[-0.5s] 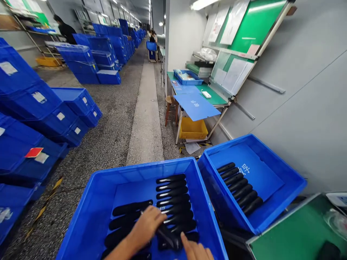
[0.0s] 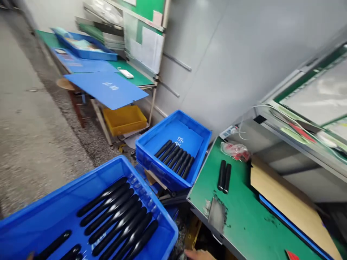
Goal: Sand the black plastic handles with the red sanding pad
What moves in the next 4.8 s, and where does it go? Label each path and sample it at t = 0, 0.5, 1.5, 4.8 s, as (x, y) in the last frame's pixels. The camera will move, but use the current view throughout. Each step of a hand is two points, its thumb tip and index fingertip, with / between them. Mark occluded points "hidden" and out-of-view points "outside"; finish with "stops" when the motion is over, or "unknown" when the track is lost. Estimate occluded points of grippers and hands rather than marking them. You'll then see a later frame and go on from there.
brown cardboard sheet: (287, 202) (287, 202) (287, 202) (274, 189)
black plastic handle: (222, 175) (222, 175) (203, 217) hidden
black plastic handle: (227, 178) (231, 179) (252, 203) hidden

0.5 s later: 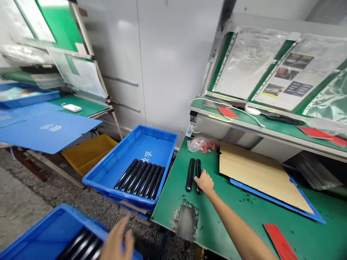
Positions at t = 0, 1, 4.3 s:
brown cardboard sheet: (260, 176) (260, 176) (243, 168)
black plastic handle: (190, 175) (172, 231) hidden
black plastic handle: (198, 176) (216, 194) hidden
left hand: (159, 213)/(157, 201) (168, 244)/(185, 220) unknown
right hand: (197, 174)/(201, 171) (226, 203)/(219, 187) (335, 209)/(328, 208)

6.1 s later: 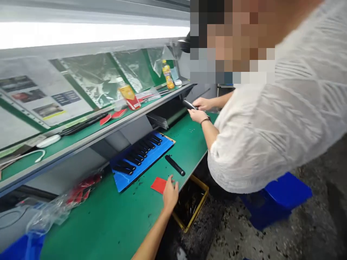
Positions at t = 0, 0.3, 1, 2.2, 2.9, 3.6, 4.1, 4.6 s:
red sanding pad: (159, 186) (159, 186) (155, 186) (87, 215) outside (71, 252) hidden hidden
black plastic handle: (175, 165) (172, 162) (106, 242) outside outside outside outside outside
left hand: (176, 183)/(173, 177) (176, 161)/(172, 160) (87, 233)/(104, 229) outside outside outside outside outside

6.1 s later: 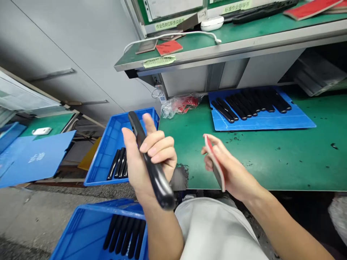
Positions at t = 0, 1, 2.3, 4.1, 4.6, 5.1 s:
red sanding pad: (215, 162) (201, 204) (300, 176) (243, 112) (245, 141) (196, 195)
black plastic handle: (151, 160) (173, 147) (188, 131) stops
black plastic handle: (222, 111) (222, 111) (230, 115) (238, 161) (200, 156) (195, 159)
left hand: (128, 129)/(143, 123) (164, 132)/(167, 131) (227, 115)/(222, 115) (225, 157)/(226, 155) (198, 144)/(193, 137) (199, 147)/(196, 138)
right hand: (213, 146)/(205, 136) (195, 217)/(184, 215) (315, 169)/(285, 160) (249, 126)/(237, 122) (257, 131)/(229, 134) (201, 196)/(185, 184)

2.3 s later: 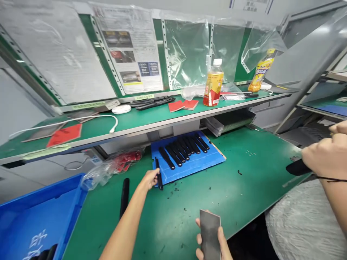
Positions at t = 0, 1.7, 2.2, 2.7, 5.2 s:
red sanding pad: (210, 234) (127, 201) (133, 235) outside hidden
black plastic handle: (158, 173) outside outside outside outside
left hand: (161, 170)/(158, 170) outside/(119, 259) (94, 250)/(97, 233) (88, 259)/(98, 235) outside
right hand: (213, 224)/(203, 214) (125, 221)/(127, 210) (136, 222)/(127, 222) outside unknown

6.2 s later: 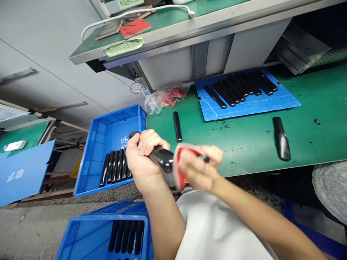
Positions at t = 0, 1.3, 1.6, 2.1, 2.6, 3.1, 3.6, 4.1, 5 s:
red sanding pad: (187, 165) (218, 168) (240, 169) (340, 155) outside (247, 88) (233, 139) (179, 206) (210, 167)
black plastic handle: (155, 152) (164, 132) (168, 132) (175, 126) stops
black plastic handle: (215, 97) (215, 97) (215, 97) (220, 94) (228, 123) (236, 173) (182, 160) (169, 157) (141, 151)
left hand: (140, 135)/(138, 146) (166, 122)/(163, 122) (175, 122)/(167, 120) (222, 92)/(214, 89) (233, 98)/(231, 107) (211, 160)/(207, 146) (182, 147)/(183, 144) unknown
right hand: (183, 160)/(180, 150) (224, 193)/(204, 175) (253, 186)/(238, 168) outside outside (278, 126)/(238, 116) (245, 129)/(216, 138) (186, 201)/(172, 183) (218, 167)/(203, 143)

